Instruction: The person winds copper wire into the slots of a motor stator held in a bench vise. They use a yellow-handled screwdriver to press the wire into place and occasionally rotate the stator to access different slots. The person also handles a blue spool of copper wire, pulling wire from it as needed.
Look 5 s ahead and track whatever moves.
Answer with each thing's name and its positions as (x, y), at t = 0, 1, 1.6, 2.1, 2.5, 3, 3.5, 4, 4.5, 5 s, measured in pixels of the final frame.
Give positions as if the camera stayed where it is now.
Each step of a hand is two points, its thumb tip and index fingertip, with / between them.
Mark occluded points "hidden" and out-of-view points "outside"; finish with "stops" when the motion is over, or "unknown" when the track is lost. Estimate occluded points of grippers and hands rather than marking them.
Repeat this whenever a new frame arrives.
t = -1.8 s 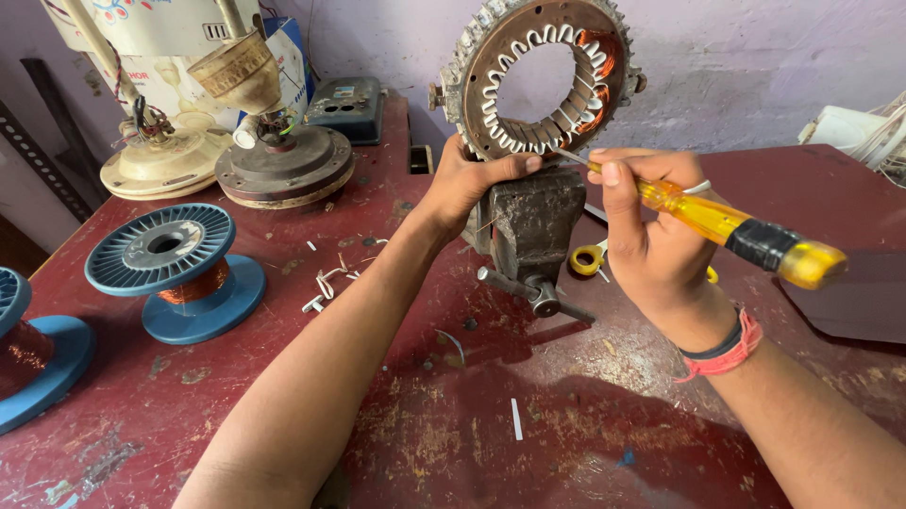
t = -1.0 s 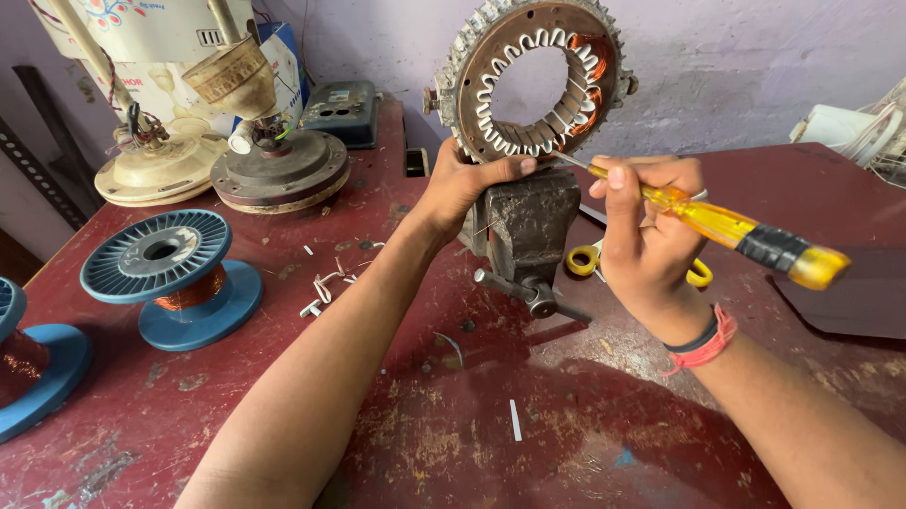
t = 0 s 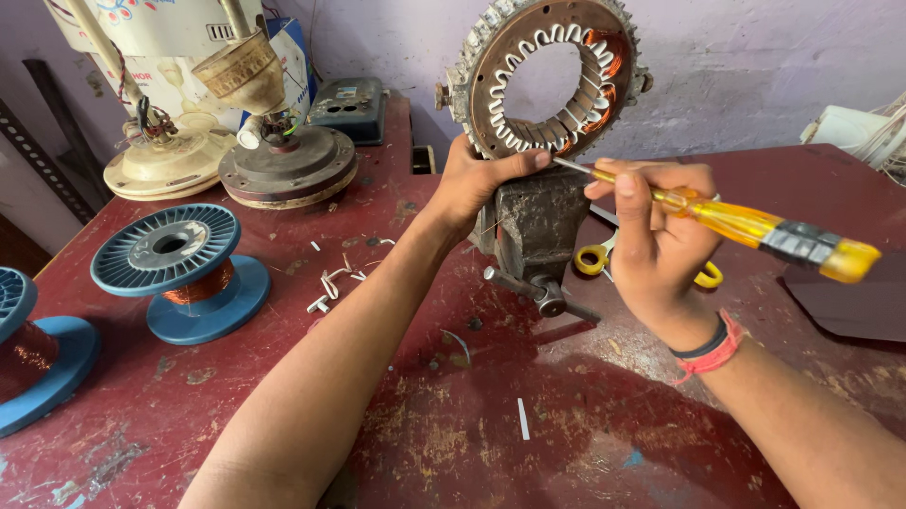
yellow-handled screwdriver: hidden hidden (680, 230) (657, 226) stops
blue spool of copper wire: (187, 271) (187, 271) (187, 271) (187, 271) (187, 271) (187, 271) (159, 264) (228, 236) (292, 104) (748, 188)
strand of copper wire: (487, 229) (487, 229) (487, 229) (508, 249) (548, 260) (470, 257) (461, 257) (464, 270) (512, 273) hidden
left hand: (544, 160)/(537, 143) (545, 163)/(535, 138) (478, 216)/(448, 209) (495, 277)/(477, 251) (514, 283)/(516, 272) (489, 205)/(481, 176) (262, 233)/(242, 214) (234, 171)/(223, 166) (262, 26)/outside (569, 90)/(623, 48)
right hand: (628, 180)/(638, 180) (704, 191)/(719, 178) (643, 228)/(660, 205) (627, 203)/(643, 208) (560, 252)/(580, 198) (547, 265)/(568, 208) (547, 272)/(552, 239) (544, 273)/(545, 246) (542, 323)/(556, 296) (613, 368)/(583, 270)

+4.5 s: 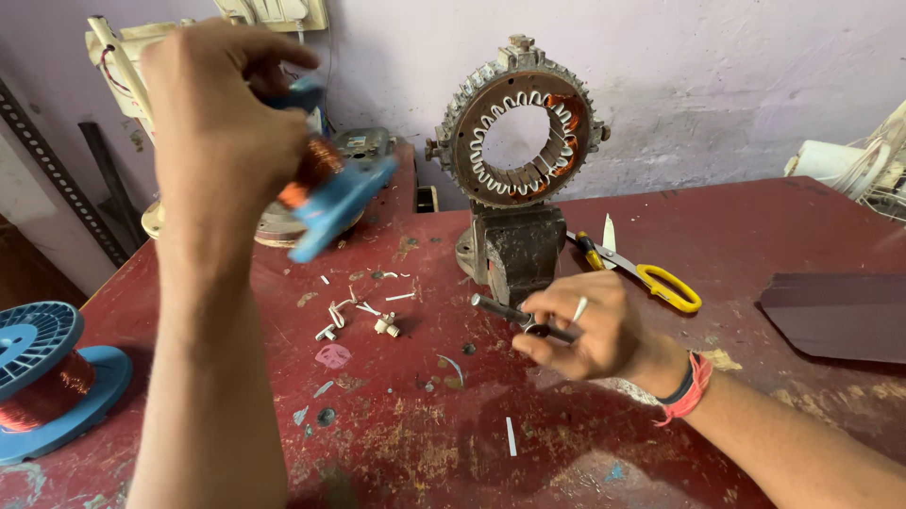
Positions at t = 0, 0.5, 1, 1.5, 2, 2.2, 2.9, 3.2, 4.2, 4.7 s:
blue spool of copper wire: (304, 167) (560, 219) (712, 173) (688, 98) (642, 184) (662, 194) (668, 179) (744, 217) (214, 57) (138, 70)
strand of copper wire: (488, 294) hidden hidden hidden hidden hidden hidden hidden (553, 212) (558, 226)
left hand: (285, 108)/(308, 51) (507, 150)/(534, 122) (640, 192)/(600, 63) (636, 203)/outside (553, 317)/(708, 154) (561, 327)/(735, 169) (635, 304)/(638, 79) (722, 293)/(635, 79) (154, 43)/(120, 8) (93, 73)/(87, 43)
right hand: (523, 340)/(537, 316) (570, 371)/(549, 290) (578, 286)/(619, 222) (610, 268)/(602, 271) (579, 282)/(555, 273) (610, 266)/(614, 230) (563, 303)/(529, 292) (553, 338)/(525, 245) (628, 276)/(602, 301) (629, 247)/(606, 273)

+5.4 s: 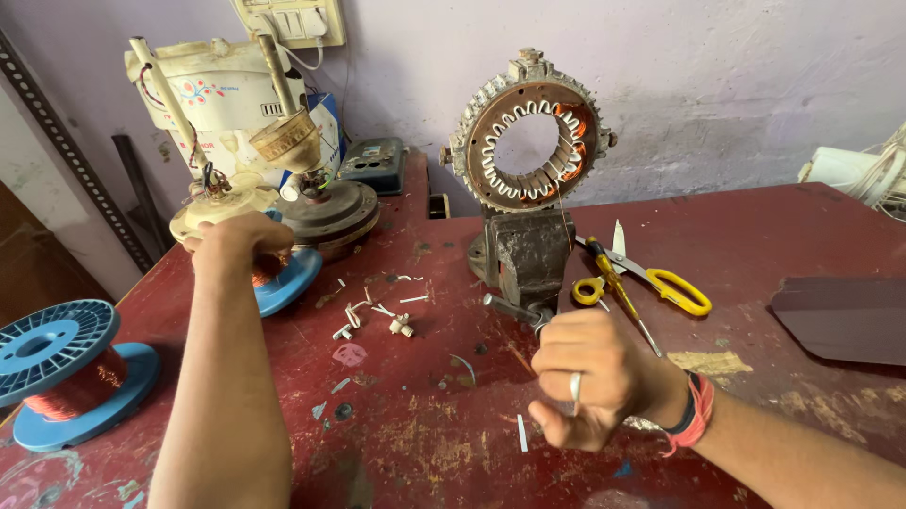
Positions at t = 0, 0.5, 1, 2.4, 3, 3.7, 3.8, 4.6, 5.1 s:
strand of copper wire: (565, 233) (564, 233) (527, 253) (559, 213) (536, 227) (521, 214) (519, 214) (508, 216) (540, 187)
left hand: (285, 255)/(260, 247) (360, 224)/(329, 184) (517, 200)/(513, 155) (533, 211)/(526, 178) (538, 210)/(525, 173) (536, 211)/(528, 180) (529, 207)/(524, 178) (520, 205)/(506, 155) (535, 205)/(515, 159)
right hand: (540, 403)/(577, 396) (541, 354)/(583, 357) (530, 284)/(537, 281) (570, 239)/(572, 241) (523, 315)/(557, 317) (474, 310)/(498, 306) (494, 284)/(506, 279) (552, 165)/(570, 174) (543, 163)/(563, 187)

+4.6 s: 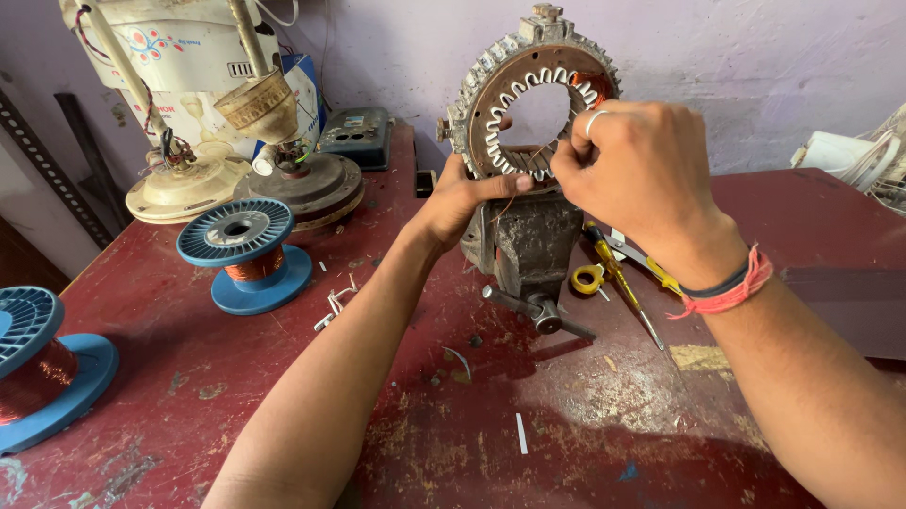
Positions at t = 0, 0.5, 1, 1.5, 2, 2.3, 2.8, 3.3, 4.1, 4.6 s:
strand of copper wire: (512, 198) (550, 165) (540, 221) (541, 219) (544, 222) (544, 217) (530, 210) (534, 223) (559, 163) (562, 170)
left hand: (524, 186)/(507, 128) (541, 186)/(517, 133) (484, 155)/(511, 129) (397, 85)/(505, 115) (434, 74)/(511, 112) (446, 71)/(510, 95) (435, 72)/(515, 89) (433, 73)/(518, 111) (453, 95)/(502, 113) (474, 112)/(505, 117)
right hand: (566, 140)/(585, 151) (557, 137)/(575, 166) (572, 152)/(543, 129) (579, 156)/(545, 129) (572, 159)/(542, 125) (566, 155)/(538, 118) (531, 179)/(538, 171) (541, 183)/(550, 185) (571, 157)/(574, 137) (573, 173)/(578, 172)

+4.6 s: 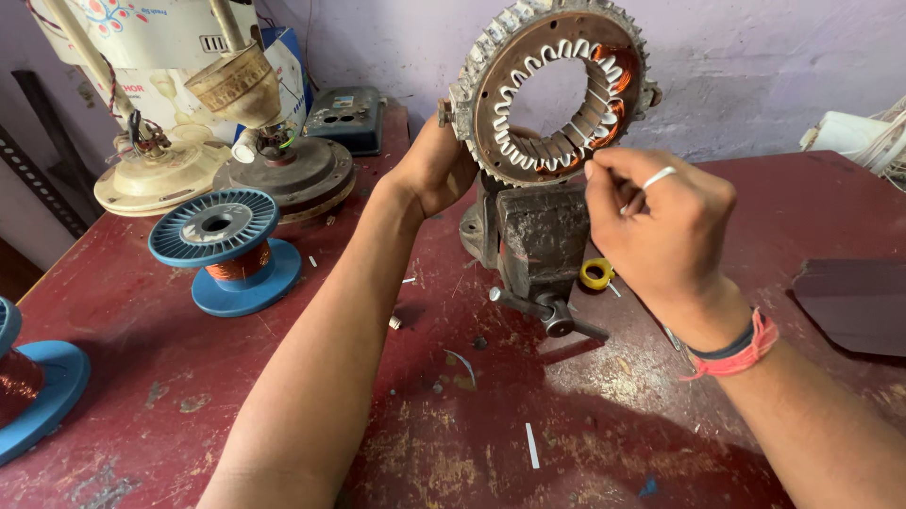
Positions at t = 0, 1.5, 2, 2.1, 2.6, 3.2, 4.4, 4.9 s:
strand of copper wire: (582, 158) (589, 188) (591, 183) (592, 183) (588, 190) (590, 177) (597, 169) (601, 171)
left hand: (479, 92)/(512, 99) (542, 175)/(534, 128) (568, 180)/(548, 140) (567, 181)/(551, 145) (568, 183)/(557, 154) (571, 179)/(523, 107) (577, 138)/(542, 79) (586, 123)/(562, 73)
right hand: (594, 162)/(601, 161) (595, 202)/(599, 199) (589, 204)/(597, 207) (591, 207)/(599, 214) (588, 224)/(595, 240) (606, 156)/(595, 97) (607, 121)/(580, 66) (608, 123)/(597, 71)

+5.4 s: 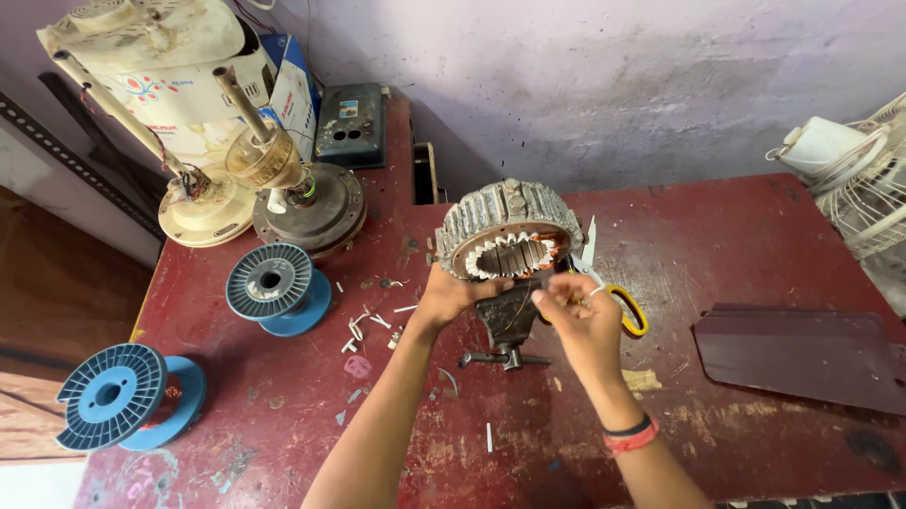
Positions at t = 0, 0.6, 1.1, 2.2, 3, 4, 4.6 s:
yellow-handled screwdriver: (581, 334) (581, 334) (581, 334) (581, 334) (581, 334) (635, 379) (585, 381)
left hand: (509, 287)/(503, 247) (508, 301)/(501, 260) (513, 297)/(509, 261) (514, 302)/(509, 267) (519, 297)/(504, 255) (521, 299)/(514, 260) (519, 298)/(513, 264)
right hand: (533, 297)/(549, 274) (528, 420)/(528, 422) (534, 290)/(530, 246) (539, 292)/(531, 249) (601, 335)/(625, 319) (577, 320)/(597, 319) (549, 321)/(556, 320)

